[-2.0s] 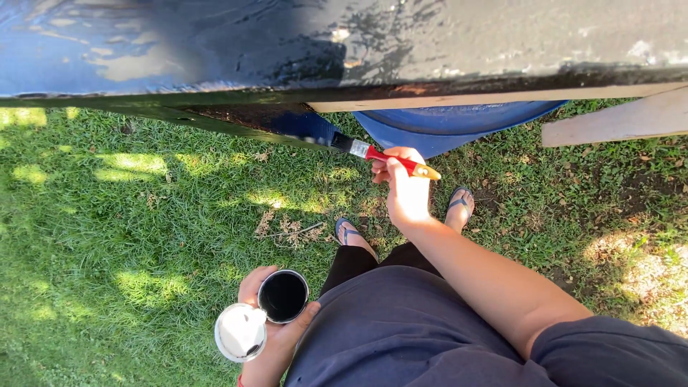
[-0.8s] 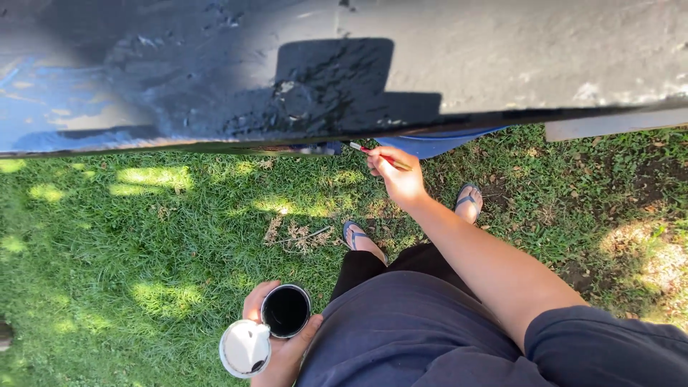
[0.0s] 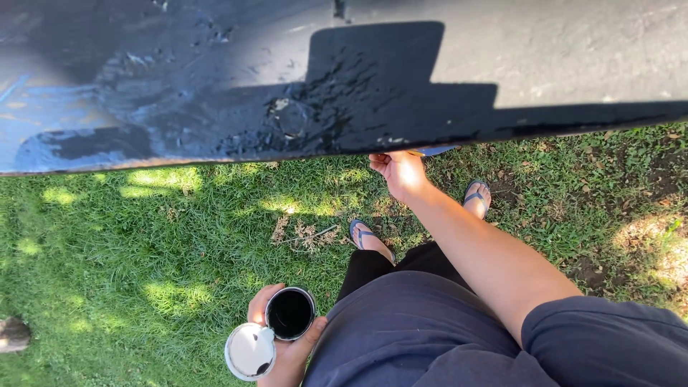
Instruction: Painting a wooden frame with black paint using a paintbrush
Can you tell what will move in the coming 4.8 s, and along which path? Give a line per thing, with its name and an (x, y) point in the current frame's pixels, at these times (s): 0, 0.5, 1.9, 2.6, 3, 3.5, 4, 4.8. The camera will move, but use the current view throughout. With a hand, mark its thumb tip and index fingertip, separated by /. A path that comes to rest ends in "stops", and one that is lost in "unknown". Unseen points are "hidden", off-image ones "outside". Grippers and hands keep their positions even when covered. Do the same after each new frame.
red-handled paintbrush: (412, 153) (420, 159) (388, 150) (389, 154) (376, 163) hidden hidden (386, 164)
black paint container with white flip lid: (286, 316) (289, 312) (297, 321) (295, 321) (294, 329) (293, 331) (304, 324) (307, 330)
left hand: (322, 319)/(278, 289) (323, 315)/(280, 284) (333, 323)/(291, 290) (329, 325)/(288, 293) (327, 329)/(287, 299) (327, 333)/(288, 301) (340, 326)/(298, 293) (343, 331)/(299, 300)
right hand: (381, 143)/(376, 143) (384, 145)/(379, 146) (392, 150)/(386, 150) (399, 160)/(393, 158) (379, 160)/(373, 156) (377, 155)/(372, 154) (394, 162)/(390, 158) (393, 158)/(387, 160)

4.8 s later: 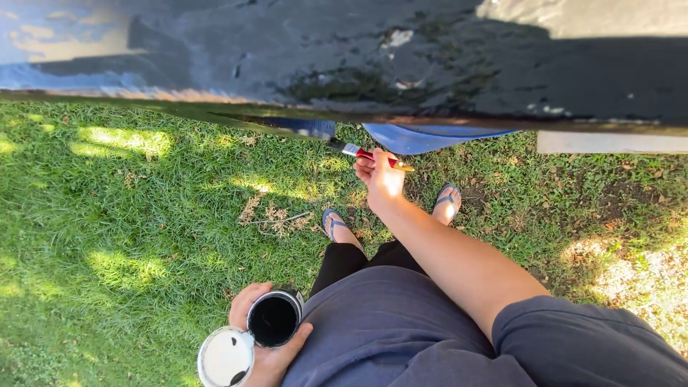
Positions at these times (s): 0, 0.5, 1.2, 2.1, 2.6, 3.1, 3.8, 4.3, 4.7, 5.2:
red-handled paintbrush: (370, 156) (368, 157) hidden (359, 128) (356, 129) (435, 167) (421, 179) (371, 327) (381, 344) (386, 229)
black paint container with white flip lid: (271, 320) (271, 317) (270, 320) (276, 321) (271, 340) (265, 351) (254, 356) (134, 358) (21, 338) outside
left hand: (309, 323)/(265, 289) (309, 322)/(268, 286) (308, 323)/(267, 288) (316, 326)/(272, 288) (312, 343)/(265, 306) (309, 359)/(260, 318) (298, 366)/(247, 322) (181, 367)/(125, 326) (82, 345)/(6, 306) outside
right hand: (378, 151)/(372, 152) (374, 151)/(372, 155) (386, 138)/(380, 136) (365, 124)/(361, 127) (368, 125)/(355, 126) (450, 156)/(431, 157) (463, 193)/(432, 171) (355, 336)/(360, 327) (365, 361)/(384, 333) (381, 252)/(364, 237)

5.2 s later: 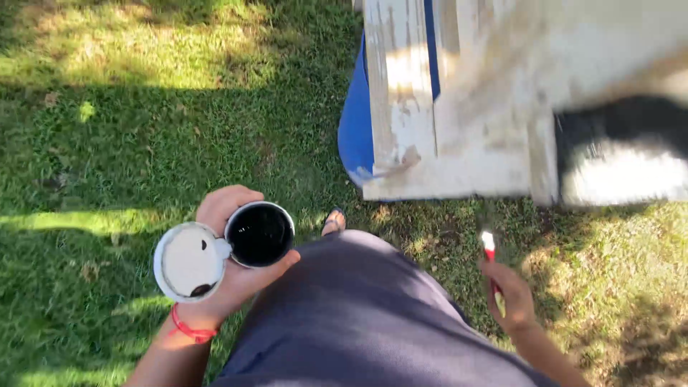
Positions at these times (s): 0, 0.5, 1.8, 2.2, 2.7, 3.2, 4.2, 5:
red-handled paintbrush: (490, 258) (416, 283) (228, 346) (225, 366) (63, 54) (150, 59) (244, 180) (240, 169)
black paint container with white flip lid: (254, 236) (168, 136) (222, 131) (257, 129) (259, 62) (242, 62) (265, 47) (310, 75)
left hand: (296, 252)/(260, 203) (198, 160)/(186, 116) (202, 175)/(264, 131) (232, 167)/(296, 143) (229, 82)/(298, 74) (221, 64)/(288, 72) (229, 80)/(298, 58) (268, 100)/(342, 92)
right hand: (487, 278)/(476, 267) (427, 325)/(407, 282) (191, 359)/(225, 336) (190, 378)/(210, 376) outside/(38, 44) (162, 37)/(179, 37) (237, 188)/(256, 201) (225, 158)/(222, 162)

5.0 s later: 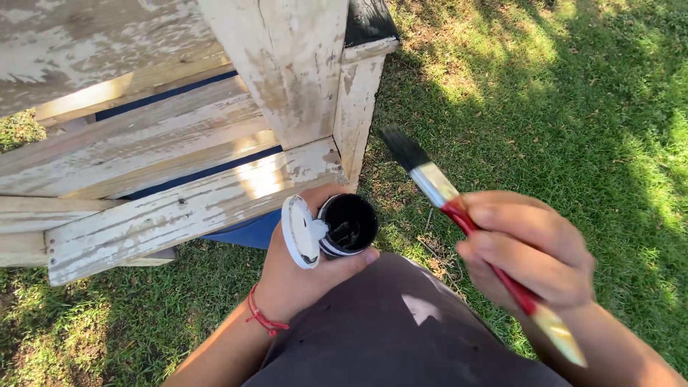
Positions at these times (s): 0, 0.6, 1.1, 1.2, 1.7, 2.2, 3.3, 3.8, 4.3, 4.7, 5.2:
red-handled paintbrush: (471, 228) (391, 151) (384, 150) (380, 157) (399, 160) (397, 148) (422, 151) (419, 146) (411, 157) (377, 159) (401, 130)
black paint container with white flip lid: (343, 226) (311, 238) (307, 249) (307, 251) (303, 252) (304, 253) (300, 262) (299, 265) (298, 268) (291, 274) (289, 275)
left hand: (374, 252)/(348, 196) (343, 261)/(310, 206) (340, 269)/(311, 217) (339, 271)/(310, 219) (334, 272)/(304, 219) (335, 274)/(305, 221) (332, 282)/(301, 231) (331, 283)/(302, 233) (331, 286)/(301, 236) (325, 292)/(294, 243) (322, 292)/(291, 244)
right hand: (462, 245)/(474, 239) (399, 176)/(384, 168) (380, 169)/(377, 168) (371, 170)/(376, 172) (395, 176)/(387, 175) (395, 171)/(387, 169) (422, 173)/(411, 162) (422, 171)/(409, 161) (413, 179)/(401, 167) (384, 186)/(368, 170) (403, 142)/(391, 134)

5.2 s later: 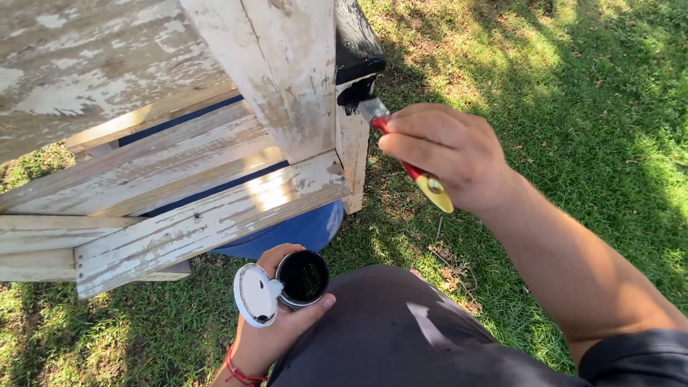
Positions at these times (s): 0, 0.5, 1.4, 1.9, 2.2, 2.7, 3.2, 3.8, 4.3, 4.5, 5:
red-handled paintbrush: (392, 138) (379, 160) (390, 166) (390, 158) (415, 157) (405, 155) (398, 146) (395, 167) (386, 144) (383, 167) (373, 161)
black paint container with white flip lid: (298, 279) (291, 278) (295, 277) (296, 278) (296, 279) (293, 283) (294, 281) (296, 289) (293, 292) (285, 293) (290, 287)
left hand: (330, 295)/(299, 250) (324, 293)/(293, 249) (327, 293)/(296, 250) (328, 295)/(297, 251) (329, 295)/(299, 251) (329, 296)/(299, 252) (328, 297)/(298, 252) (330, 302)/(299, 257) (327, 306)/(297, 260) (320, 307)/(289, 262) (324, 302)/(295, 258)
right hand: (395, 148)/(384, 142) (382, 183)/(378, 181) (401, 186)/(388, 182) (400, 176)/(390, 173) (424, 179)/(407, 169) (410, 179)/(397, 170) (408, 150)/(390, 146) (392, 177)/(387, 166) (389, 161)/(378, 150) (380, 184)/(374, 175) (375, 167)/(364, 163)

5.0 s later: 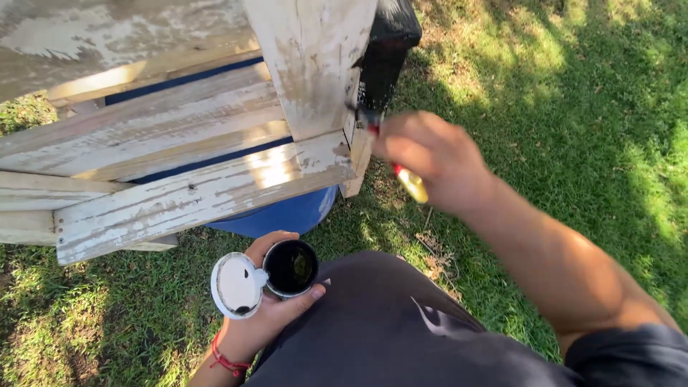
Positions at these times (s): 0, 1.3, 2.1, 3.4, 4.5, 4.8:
red-handled paintbrush: (385, 145) (400, 119) (396, 128) (404, 166) stops
left hand: (320, 287)/(293, 240) (315, 290)/(285, 244) (311, 294)/(279, 247) (325, 293)/(296, 246) (317, 288)/(285, 243) (321, 290)/(290, 242)
right hand: (386, 151)/(376, 146) (380, 129)/(389, 124) (382, 140)/(388, 136) (399, 164)/(412, 180) (397, 165)/(401, 172) (402, 168)/(401, 188)

